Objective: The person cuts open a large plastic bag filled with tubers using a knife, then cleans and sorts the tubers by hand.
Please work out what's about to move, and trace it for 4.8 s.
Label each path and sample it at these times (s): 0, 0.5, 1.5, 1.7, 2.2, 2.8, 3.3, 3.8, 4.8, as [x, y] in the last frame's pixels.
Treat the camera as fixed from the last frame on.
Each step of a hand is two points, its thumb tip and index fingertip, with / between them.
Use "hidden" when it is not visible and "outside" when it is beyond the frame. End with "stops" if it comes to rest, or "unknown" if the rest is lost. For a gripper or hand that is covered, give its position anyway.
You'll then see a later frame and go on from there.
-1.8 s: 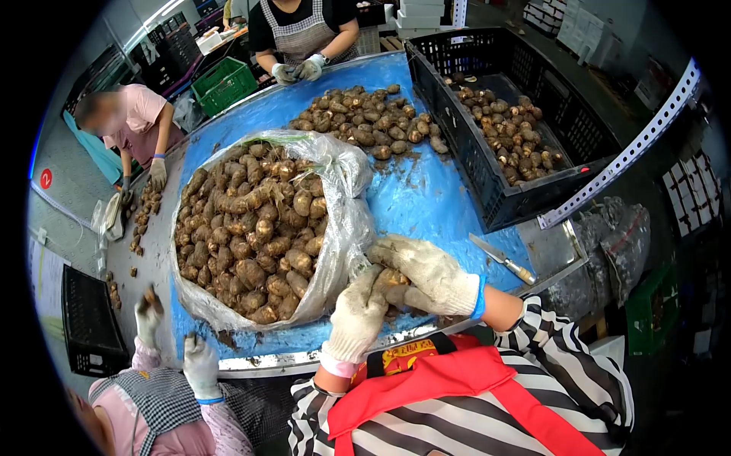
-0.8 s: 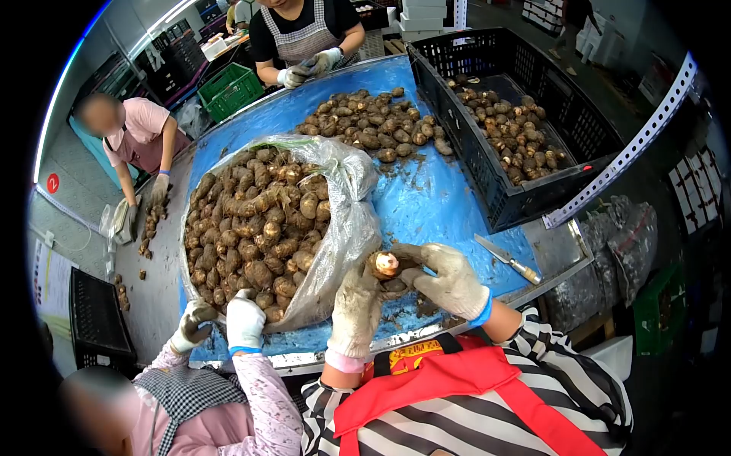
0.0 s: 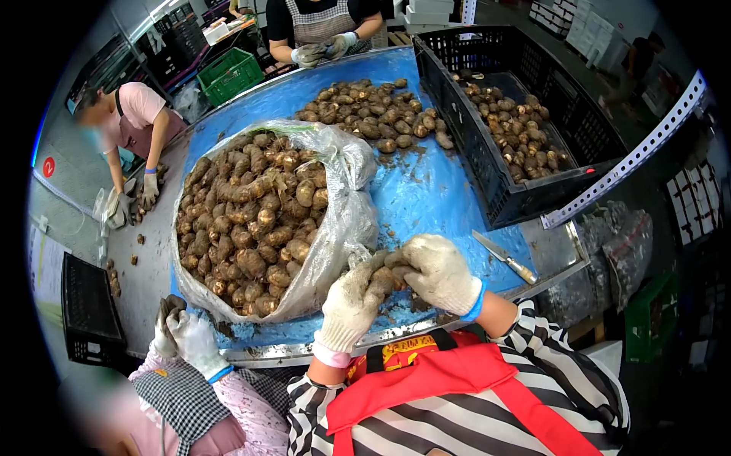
brown oval taro tuber: [386, 279] [393, 268] [392, 275] [378, 267] [399, 288] hidden hidden hidden hidden
brown taro tuber with pale tip: [299, 250] [299, 250] [299, 250] [299, 250] [299, 250] [299, 250] [298, 251] [318, 238] [388, 267]
left hand: [385, 279]/[383, 256] [386, 277]/[381, 246] [387, 283]/[383, 243] [365, 272]/[375, 243] [397, 293]/[406, 258] [138, 206]/[149, 189] [348, 294]/[330, 273] [310, 293]/[278, 262] [389, 279]/[386, 253]
right hand: [401, 269]/[397, 262] [419, 264]/[405, 249] [405, 240]/[403, 236] [419, 240]/[412, 223] [408, 249]/[406, 250] [419, 273]/[409, 265] [305, 251]/[298, 239] [311, 243]/[301, 232] [403, 238]/[392, 225]

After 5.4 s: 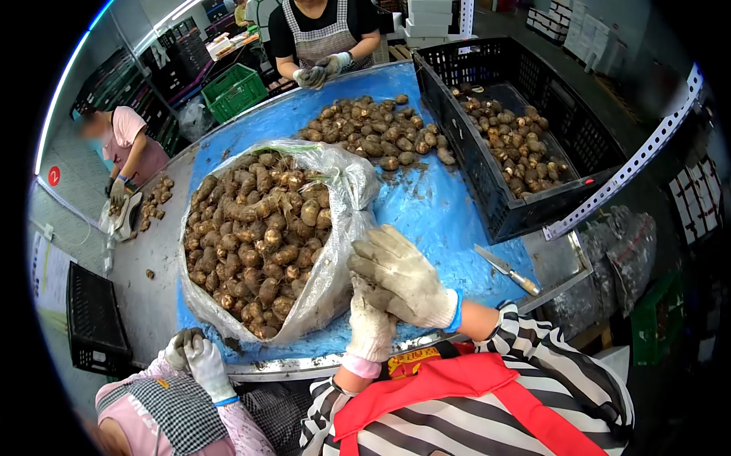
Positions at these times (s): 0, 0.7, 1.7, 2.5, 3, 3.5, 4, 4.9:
left hand: [365, 279]/[372, 262] [391, 287]/[377, 253] [390, 308]/[380, 260] [376, 291]/[375, 257] [389, 299]/[393, 275] [393, 293]/[375, 264] [391, 293]/[371, 264] [355, 280]/[378, 270]
right hand: [370, 303]/[351, 269] [410, 275]/[399, 255] [406, 280]/[393, 270] [406, 286]/[394, 281] [404, 287]/[392, 280] [410, 281]/[399, 272] [404, 279]/[405, 271] [410, 286]/[398, 255]

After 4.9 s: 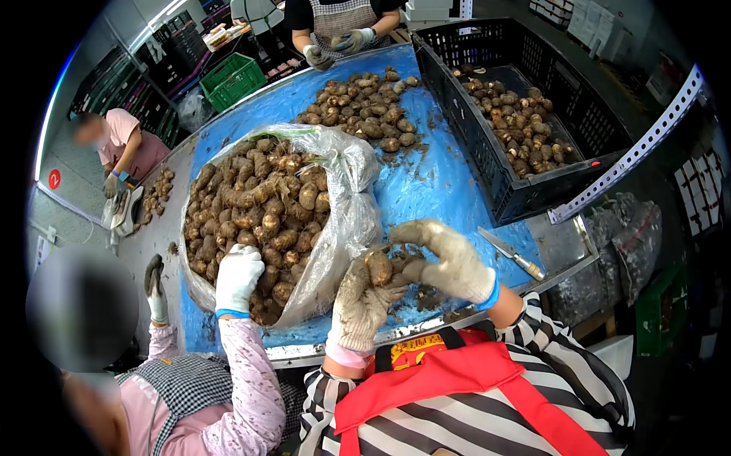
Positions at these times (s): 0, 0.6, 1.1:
left hand: [353, 263]/[378, 253] [356, 257]/[388, 250] [338, 259]/[372, 257]
right hand: [410, 269]/[397, 237] [405, 225]/[390, 223] [403, 224]/[391, 233]

